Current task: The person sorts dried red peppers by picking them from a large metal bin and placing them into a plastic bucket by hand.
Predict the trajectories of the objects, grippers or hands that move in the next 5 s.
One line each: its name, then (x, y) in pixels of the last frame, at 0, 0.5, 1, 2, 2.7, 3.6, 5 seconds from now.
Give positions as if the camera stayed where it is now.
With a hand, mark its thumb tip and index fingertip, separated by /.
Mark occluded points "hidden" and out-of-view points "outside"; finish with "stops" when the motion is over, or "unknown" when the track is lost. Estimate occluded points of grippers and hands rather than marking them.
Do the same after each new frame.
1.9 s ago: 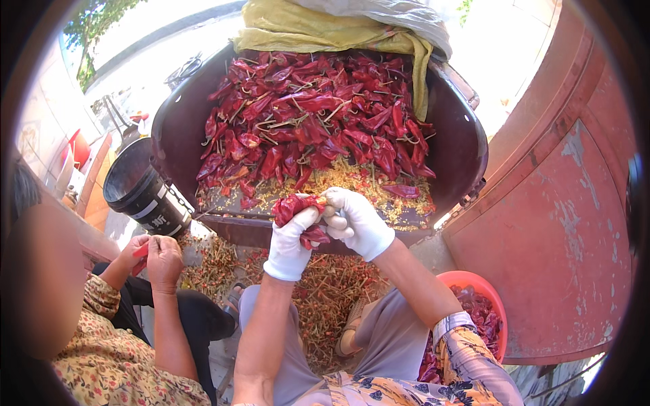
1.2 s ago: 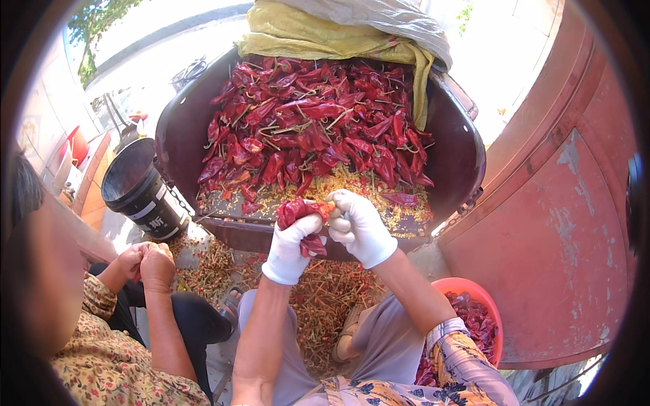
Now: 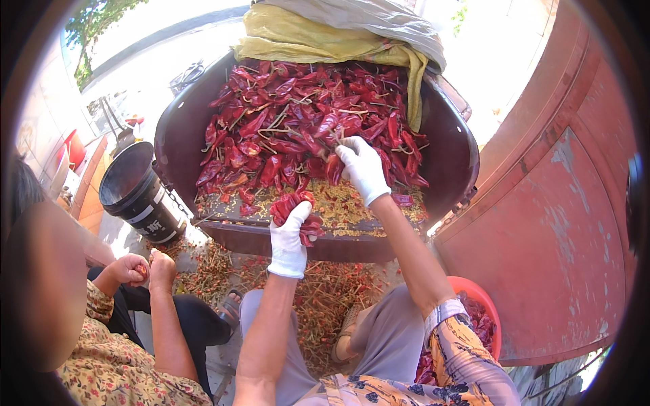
bunch of dried red peppers: (294, 213) (313, 209) (315, 203) (329, 212) (322, 226) (325, 251) (309, 227)
left hand: (305, 202)/(302, 199) (333, 206)/(327, 193) (332, 201)/(326, 195) (345, 212)/(343, 198) (341, 237)/(341, 222) (332, 262)/(340, 234) (310, 240)/(316, 211)
right hand: (338, 150)/(340, 144) (350, 167)/(351, 169) (334, 183)/(339, 178) (358, 164)/(354, 167) (339, 189)/(340, 194) (355, 170)/(359, 176) (354, 175)/(351, 178)

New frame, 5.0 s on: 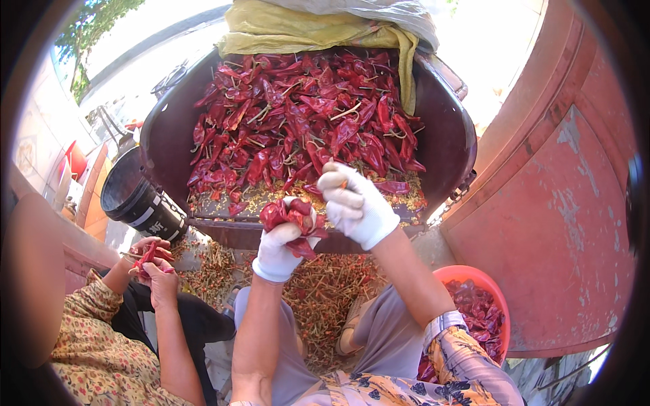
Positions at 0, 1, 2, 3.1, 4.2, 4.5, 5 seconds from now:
left hand: (293, 235)/(299, 204) (315, 231)/(311, 207) (307, 227)/(305, 208) (321, 222)/(312, 206) (321, 229)/(304, 201) (318, 233)/(315, 203) (309, 229)/(311, 206)
right hand: (336, 164)/(333, 167) (326, 214)/(319, 213) (329, 213)/(318, 210) (344, 184)/(345, 177) (322, 196)/(323, 185) (325, 193)/(323, 190) (330, 185)/(326, 182)

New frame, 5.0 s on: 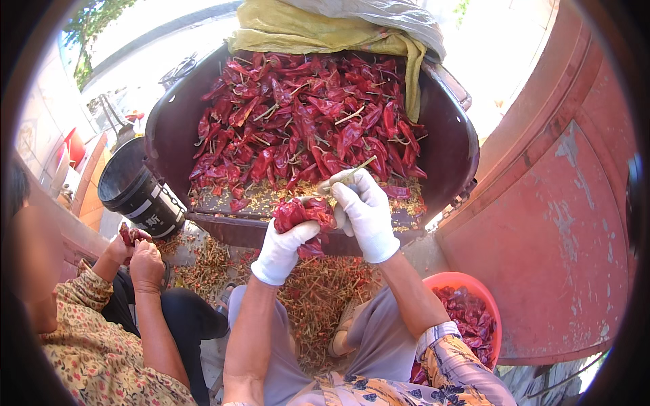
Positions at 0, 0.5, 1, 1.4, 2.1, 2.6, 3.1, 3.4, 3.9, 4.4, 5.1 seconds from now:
bunch of dried red peppers: (303, 218) (305, 238) (402, 262) hidden hidden hidden hidden hidden hidden hidden hidden
small bunch of dried red peppers: hidden hidden hidden hidden hidden (328, 196) (324, 208) (322, 207) (318, 205) (294, 230) (308, 200)
left hand: (314, 227)/(317, 205) (299, 249)/(320, 221) (412, 274)/(417, 266) (448, 371)/(456, 350) (404, 304)/(421, 297) (326, 198)/(318, 183) (325, 198)/(328, 199) (324, 205)/(328, 208) (322, 203)/(325, 201) (263, 185)/(285, 184) (309, 197)/(305, 168)
right hand: (337, 185)/(333, 181) (331, 197)/(323, 204) (437, 98)/(419, 84) (306, 254)/(295, 247) (334, 148)/(334, 142) (337, 170)/(335, 174) (327, 187)/(324, 181) (327, 180)/(323, 177) (326, 179)/(325, 179) (325, 209)/(321, 219) (327, 198)/(326, 190)

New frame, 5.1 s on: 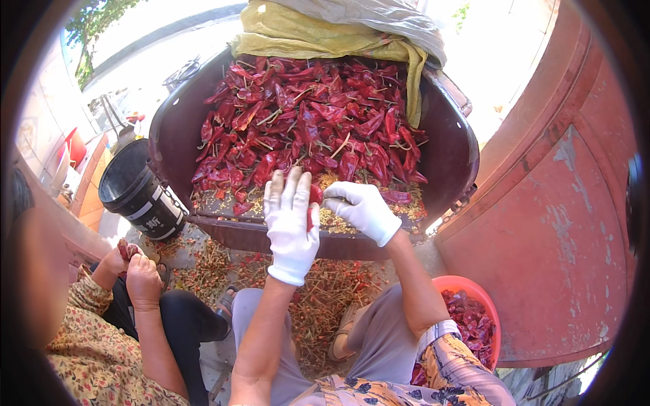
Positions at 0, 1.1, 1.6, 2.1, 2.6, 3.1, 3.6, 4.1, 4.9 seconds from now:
small bunch of dried red peppers: (310, 205) (301, 214) (298, 224) (270, 222) (284, 212) (286, 221) (290, 207) (296, 213) (257, 217)
plump dried red pepper: (347, 166) (347, 166) (347, 166) (347, 166) (347, 166) (344, 170) (299, 196) hidden hidden
left hand: (310, 202)/(307, 173) (314, 213)/(320, 221) (309, 226)/(319, 235) (272, 196)/(275, 204) (302, 202)/(302, 196) (299, 202)/(304, 208) (309, 203)/(307, 193) (319, 205)/(320, 207) (268, 197)/(267, 212)
right hand: (328, 204)/(327, 196) (324, 183)/(320, 186) (324, 205)/(317, 212) (312, 184)/(307, 170) (306, 207)/(304, 216) (345, 165)/(358, 143) (318, 196)/(313, 181) (317, 194)/(319, 191) (323, 235)/(323, 239)

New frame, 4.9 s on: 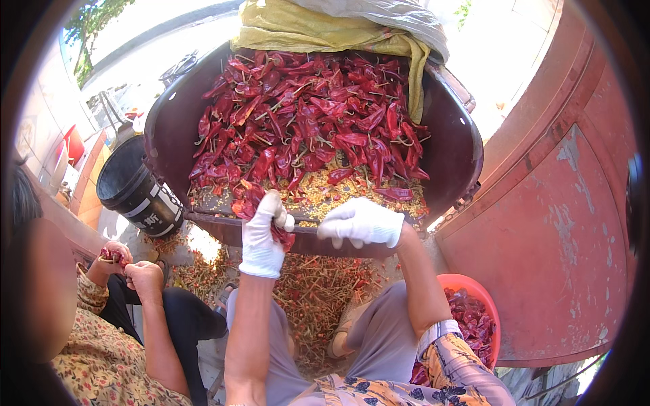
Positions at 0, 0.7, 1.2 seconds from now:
small bunch of dried red peppers: (260, 211) (288, 214) (284, 214)
left hand: (271, 191)/(270, 206) (295, 197)/(300, 191) (294, 197)/(291, 195)
right hand: (327, 231)/(327, 236) (349, 168)/(354, 163) (331, 165)/(337, 160)

